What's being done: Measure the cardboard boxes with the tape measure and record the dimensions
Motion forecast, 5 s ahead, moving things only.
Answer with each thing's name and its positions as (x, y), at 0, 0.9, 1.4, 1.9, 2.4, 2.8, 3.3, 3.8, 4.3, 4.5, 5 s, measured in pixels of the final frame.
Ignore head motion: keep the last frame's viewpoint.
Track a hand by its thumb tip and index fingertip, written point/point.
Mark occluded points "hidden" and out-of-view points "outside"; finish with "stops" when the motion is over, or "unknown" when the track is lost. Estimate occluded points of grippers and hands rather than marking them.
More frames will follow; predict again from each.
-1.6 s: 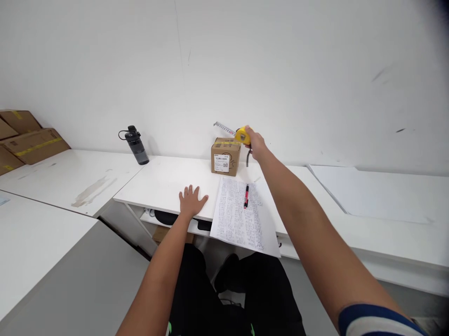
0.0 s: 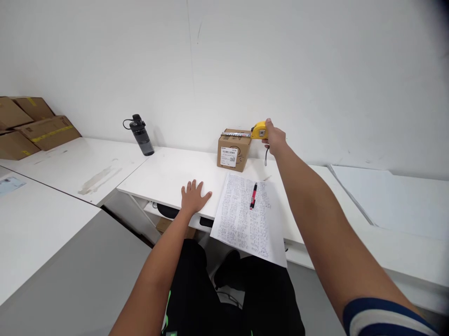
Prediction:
yellow tape measure: (260, 131) (298, 166) (325, 191) (295, 171) (288, 166) (282, 162) (274, 158) (263, 162) (235, 137) (241, 135) (252, 138)
small cardboard box with yellow tape and white label: (234, 150) (234, 150) (234, 150) (234, 150) (234, 150) (236, 144) (214, 136) (212, 148) (224, 151) stops

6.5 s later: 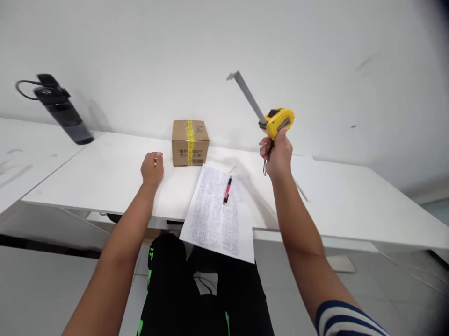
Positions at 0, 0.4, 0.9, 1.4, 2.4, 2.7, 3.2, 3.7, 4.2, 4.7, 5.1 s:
yellow tape measure: (279, 122) (268, 172) (254, 167) (256, 168) (256, 168) (256, 168) (256, 168) (256, 168) (256, 168) (254, 168) (255, 162)
red and black pen: (227, 190) (227, 190) (227, 186) (285, 191) (270, 196) (269, 196) (271, 196) (271, 196) (270, 198) (223, 191) (223, 191)
left hand: (163, 155)/(167, 160) (237, 180)/(231, 166) (230, 183)/(222, 184) (240, 181)/(239, 178) (242, 192)/(241, 182) (242, 192)/(241, 182) (242, 192)/(241, 182) (242, 192)/(241, 182) (242, 190)/(241, 181) (239, 176)/(234, 169) (207, 154)/(198, 146)
right hand: (281, 127)/(266, 139) (272, 168)/(271, 176) (258, 167)/(259, 168) (257, 177)/(251, 188) (246, 192)/(253, 203) (246, 193)/(253, 204) (247, 192)/(253, 203) (249, 192)/(254, 202) (249, 191)/(253, 200) (250, 168)/(259, 168) (250, 159)/(262, 156)

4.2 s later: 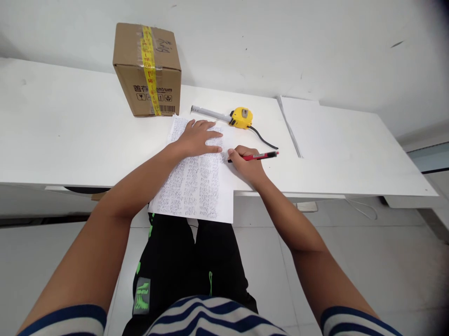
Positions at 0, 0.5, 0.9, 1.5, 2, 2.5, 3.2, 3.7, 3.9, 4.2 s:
yellow tape measure: (241, 118) (240, 118) (242, 107) (173, 55) (188, 39) (183, 35) (176, 49) (174, 49) (174, 47) (181, 36)
small cardboard box with yellow tape and white label: (148, 71) (148, 71) (139, 74) (131, 78) (143, 69) (160, 70) (160, 75) (162, 78) (163, 79) (166, 80)
red and black pen: (254, 157) (197, 151) stops
left hand: (222, 147)/(222, 136) (219, 129)/(215, 120) (171, 96)/(157, 82) (134, 98)/(115, 93) (135, 94)/(121, 90) (130, 94)/(118, 91) (138, 93)/(138, 89) (145, 91)/(145, 89) stops
right hand: (231, 148)/(234, 159) (236, 118)/(247, 117) (235, 103)/(252, 98) (164, 53)/(168, 29) (174, 28)/(179, 10) (169, 20)/(168, 13) (164, 34)/(163, 36) (163, 42)/(160, 39) (161, 40)/(160, 38) (169, 28)/(169, 22)

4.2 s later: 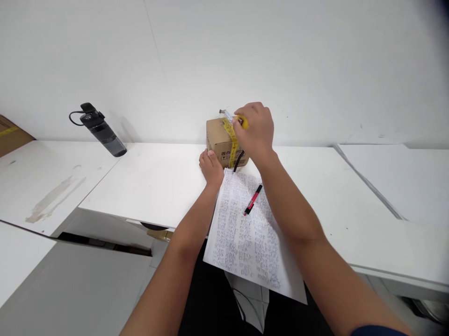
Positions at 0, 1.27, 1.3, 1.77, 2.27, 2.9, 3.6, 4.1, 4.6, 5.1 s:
yellow tape measure: (241, 121) (248, 120) (247, 119) (253, 118) (240, 122) (275, 147) (311, 173) stops
small cardboard box with yellow tape and white label: (226, 144) (213, 140) (213, 140) (210, 140) (209, 141) (218, 138) stops
red and black pen: (253, 200) (253, 200) (253, 200) (253, 200) (253, 200) (253, 200) (266, 188) (320, 205) (312, 205) (315, 205)
left hand: (208, 151)/(208, 148) (197, 146)/(195, 145) (199, 146)/(196, 145) (191, 147)/(193, 148) (193, 145)/(195, 146) (257, 178)/(254, 168) (263, 194)/(254, 199) (268, 193)/(265, 178) stops
right hand: (233, 118)/(232, 114) (240, 120)/(239, 106) (241, 121)/(239, 107) (249, 120)/(247, 107) (237, 125)/(232, 118) unknown

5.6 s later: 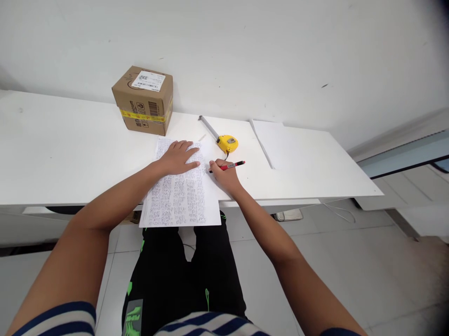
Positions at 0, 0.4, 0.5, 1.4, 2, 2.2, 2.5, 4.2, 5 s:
yellow tape measure: (227, 143) (227, 143) (227, 143) (227, 143) (227, 143) (227, 143) (227, 143) (226, 135) (174, 174)
small cardboard box with yellow tape and white label: (143, 101) (143, 101) (143, 101) (143, 101) (143, 101) (143, 96) hidden (92, 144) (95, 152)
red and black pen: (227, 166) (226, 167) (226, 167) (229, 168) (235, 195) stops
left hand: (199, 162)/(198, 149) (199, 163)/(198, 150) (199, 163)/(199, 150) (198, 162)/(198, 150) (176, 120)/(138, 92) (174, 102)/(133, 77) unknown
right hand: (210, 163)/(217, 173) (210, 163)/(220, 173) (211, 163)/(220, 173) (212, 157)/(216, 170) (207, 161)/(204, 157) (206, 160)/(208, 150) (221, 148)/(237, 144) (223, 136)/(226, 137) (169, 172)/(168, 173)

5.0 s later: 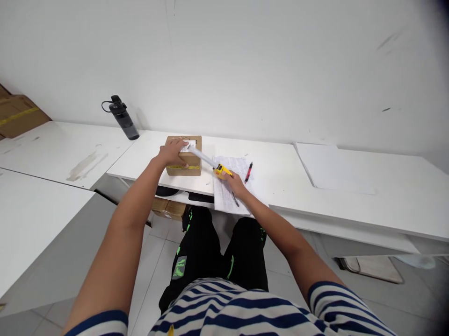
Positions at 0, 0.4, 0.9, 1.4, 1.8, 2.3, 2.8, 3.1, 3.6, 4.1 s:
yellow tape measure: (223, 172) (234, 151) (222, 156) (220, 156) (219, 158) (214, 156) (217, 157) (223, 158) stops
small cardboard box with yellow tape and white label: (184, 155) (192, 163) (193, 168) stops
left hand: (187, 166)/(187, 142) (197, 174)/(196, 151) (181, 143)/(180, 148) (182, 145)/(183, 152) (191, 148)/(182, 152) (185, 148)/(182, 153) (188, 148)/(181, 150) (187, 147)/(180, 150) (187, 146)/(181, 151) (175, 147)/(177, 146)
right hand: (220, 170)/(219, 173) (226, 158)/(238, 145) (222, 165)/(225, 150) (214, 165)/(219, 144) (214, 163)/(216, 150) (210, 161)/(212, 147) (212, 161)/(213, 149) (217, 164)/(219, 151) (217, 165)/(219, 152) (214, 160)/(220, 149)

